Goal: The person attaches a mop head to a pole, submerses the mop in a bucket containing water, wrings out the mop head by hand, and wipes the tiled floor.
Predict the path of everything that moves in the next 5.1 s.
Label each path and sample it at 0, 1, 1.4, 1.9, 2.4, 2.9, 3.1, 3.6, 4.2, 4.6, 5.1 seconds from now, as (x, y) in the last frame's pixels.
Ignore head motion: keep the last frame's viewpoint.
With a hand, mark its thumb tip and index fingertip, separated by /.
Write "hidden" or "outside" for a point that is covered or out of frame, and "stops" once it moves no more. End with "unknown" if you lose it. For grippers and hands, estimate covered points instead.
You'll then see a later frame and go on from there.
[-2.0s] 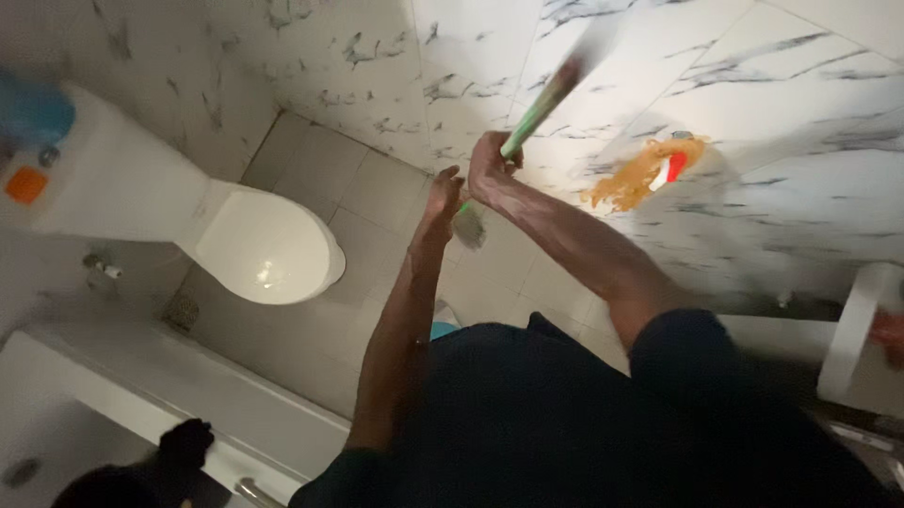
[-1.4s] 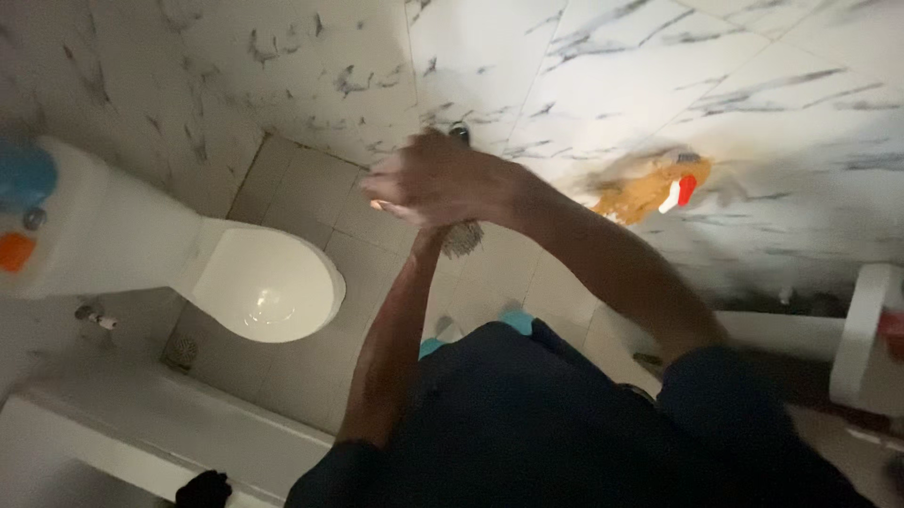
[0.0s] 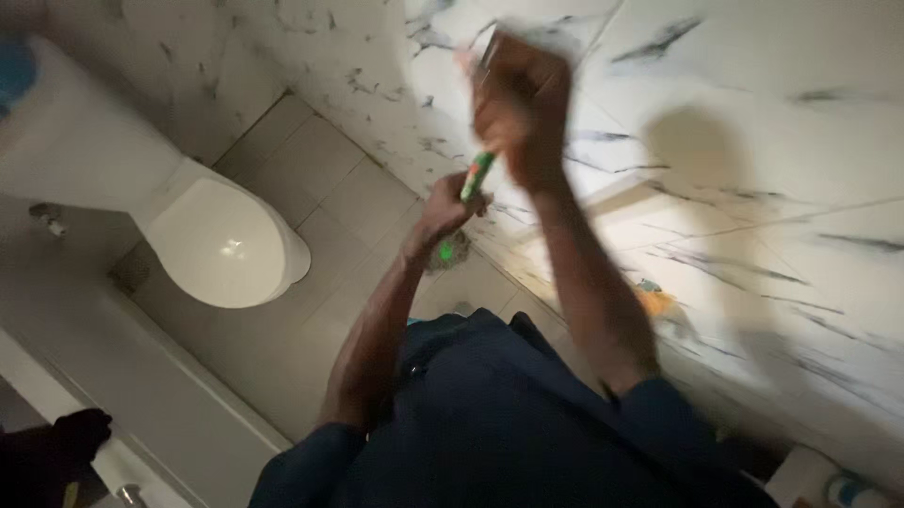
green-handled string mop: (472, 183) (452, 199) (442, 191) (424, 186) (408, 190) (386, 175) (370, 174) (369, 187) (336, 174) (324, 188) (266, 140)
left hand: (488, 198)/(485, 192) (452, 202)/(464, 193) (467, 199)/(457, 187) (439, 185)/(431, 179) (431, 196)/(418, 185) (409, 179)/(399, 168) (398, 169)/(391, 159) (393, 196)/(391, 200) (366, 171)/(357, 154) (366, 200)/(354, 181) (339, 157)/(328, 152)
right hand: (481, 69)/(485, 98) (453, 189)/(477, 193) (431, 175)/(458, 183) (413, 162)/(437, 169) (383, 137)/(411, 150) (352, 139)/(382, 144) (344, 161)/(368, 153) (307, 124)/(337, 134) (309, 173)/(327, 158) (258, 135)/(289, 136) outside/(113, 20)

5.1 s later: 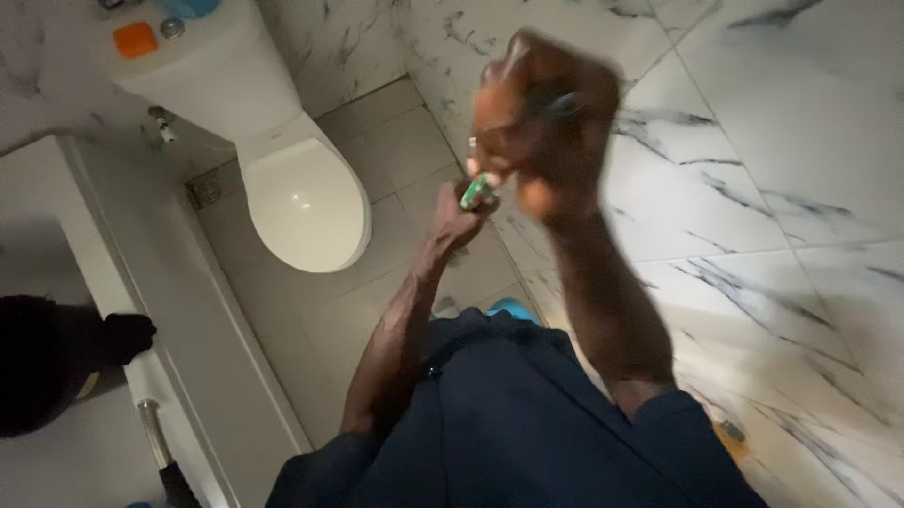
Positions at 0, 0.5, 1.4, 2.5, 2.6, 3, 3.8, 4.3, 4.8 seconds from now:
green-handled string mop: (475, 195) (440, 222) (427, 168) (443, 171) (446, 170) (479, 186) (489, 153) (481, 135) (496, 129)
left hand: (493, 203)/(480, 191) (463, 220)/(459, 223) (447, 174)/(444, 178) (465, 169)/(452, 162) (474, 171)/(461, 162) (499, 181)/(487, 176) (513, 152)/(496, 141) (503, 144)/(492, 136) (514, 148)/(505, 142)
right hand: (520, 124)/(500, 122) (458, 196)/(444, 171) (449, 134)/(429, 130) (439, 157)/(466, 152) (438, 155)/(464, 156) (470, 149)/(490, 143) (479, 135)/(496, 127) (482, 99)/(514, 97) (493, 82)/(523, 83)

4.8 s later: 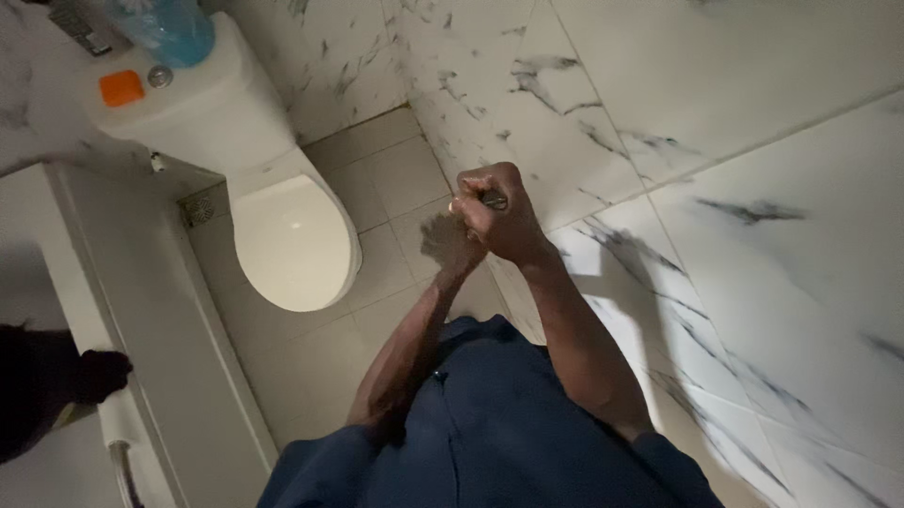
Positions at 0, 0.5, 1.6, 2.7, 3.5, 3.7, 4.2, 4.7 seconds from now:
green-handled string mop: (470, 222) (473, 213) (461, 220) (406, 205) (372, 189) (381, 201) (351, 183) (349, 185)
left hand: (493, 226)/(485, 216) (496, 213)/(490, 206) (477, 223)/(475, 222) (431, 205)/(425, 202) (402, 187)/(399, 184) (406, 202)/(402, 200) (374, 177)/(372, 184) (377, 177)/(374, 184)
right hand: (460, 201)/(490, 206) (470, 197)/(503, 199) (459, 189)/(494, 198) (390, 181)/(399, 173) (356, 184)/(359, 173) (357, 184)/(363, 178) (335, 180)/(334, 154) (326, 169)/(323, 154)

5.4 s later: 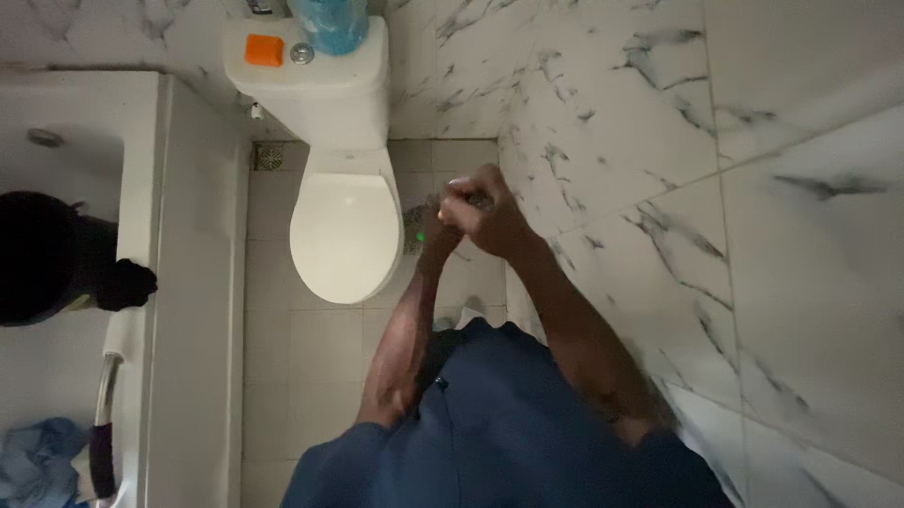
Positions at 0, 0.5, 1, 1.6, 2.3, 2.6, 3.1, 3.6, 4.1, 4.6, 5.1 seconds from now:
green-handled string mop: (446, 219) (465, 226) (457, 195) (478, 206) (468, 182) (467, 181) (479, 164) (491, 182) (505, 163) (515, 168) (522, 175)
left hand: (471, 206)/(461, 218) (491, 218)/(485, 230) (478, 183)/(474, 193) (493, 208)/(486, 212) (499, 199)/(488, 201) (496, 197)/(487, 194) (509, 182)/(507, 171) (510, 201)/(502, 202) (518, 188)/(507, 180) (535, 201)/(525, 195) (532, 204)/(520, 201)
right hand: (447, 207)/(453, 196) (460, 216)/(470, 196) (456, 192)/(466, 176) (481, 154)/(486, 156) (467, 139)/(492, 149) (470, 139)/(495, 150) (482, 134)/(503, 141) (498, 121)/(521, 137) (519, 116)/(544, 131) (539, 111)/(552, 135) (542, 114)/(564, 135)

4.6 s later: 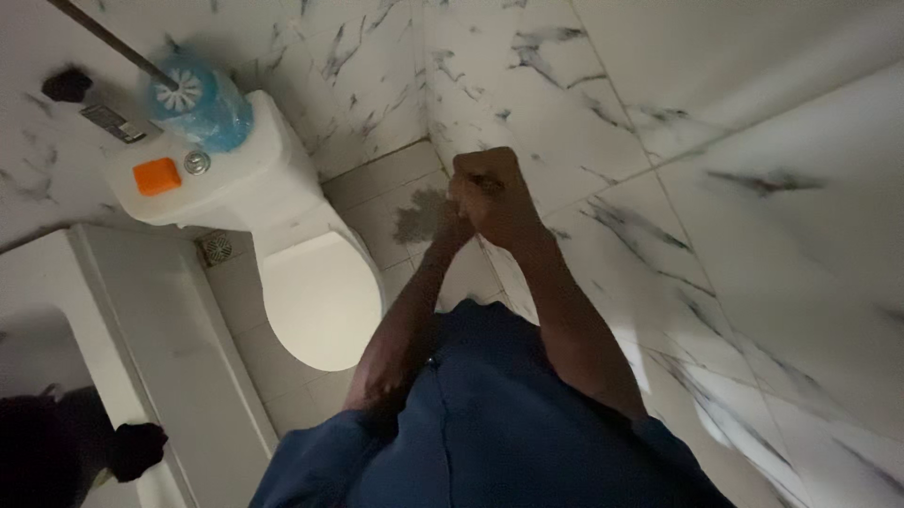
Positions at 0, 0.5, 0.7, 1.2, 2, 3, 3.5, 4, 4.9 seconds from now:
green-handled string mop: (458, 206) (467, 209) (458, 198) (445, 204) (408, 164) (405, 126) (403, 123) (405, 88) (402, 80)
left hand: (490, 212)/(477, 210) (488, 214)/(475, 215) (479, 198)/(468, 200) (470, 206)/(458, 210) (439, 170)/(430, 179) (433, 146)/(424, 154) (433, 145)/(425, 152) (430, 111)/(423, 119) (435, 108)/(428, 115)
right hand: (457, 176)/(480, 195) (462, 177)/(492, 191) (453, 179)/(473, 195) (441, 183)/(471, 200) (398, 143)/(428, 139) (387, 76)/(416, 75) (370, 48)/(399, 49) (379, 4)/(402, 26) outside/(405, 7)

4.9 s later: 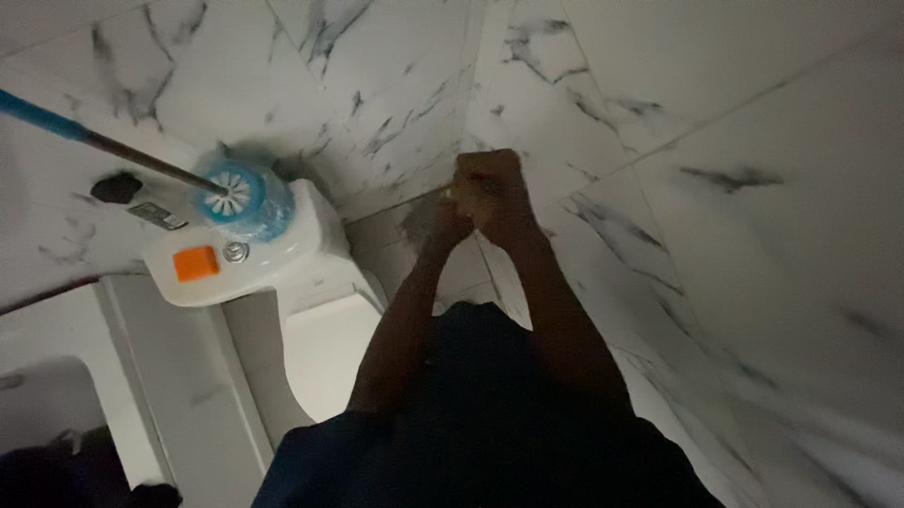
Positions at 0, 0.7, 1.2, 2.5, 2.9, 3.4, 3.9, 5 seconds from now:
green-handled string mop: (455, 206) (450, 210) (434, 211) (391, 253) (364, 258) (380, 282) (381, 284) (392, 339)
left hand: (478, 206)/(470, 210) (472, 203)/(464, 207) (456, 202)/(450, 206) (414, 236)/(402, 243) (392, 233)/(386, 238) (411, 263)/(405, 264) (407, 252)/(399, 255) (407, 296)/(399, 297)
right hand: (457, 183)/(482, 195) (449, 205)/(478, 207) (433, 208)/(465, 202) (362, 244)/(396, 239) (340, 264)/(366, 260) (322, 276)/(354, 276) (353, 311)/(380, 306) (353, 389)/(386, 380)

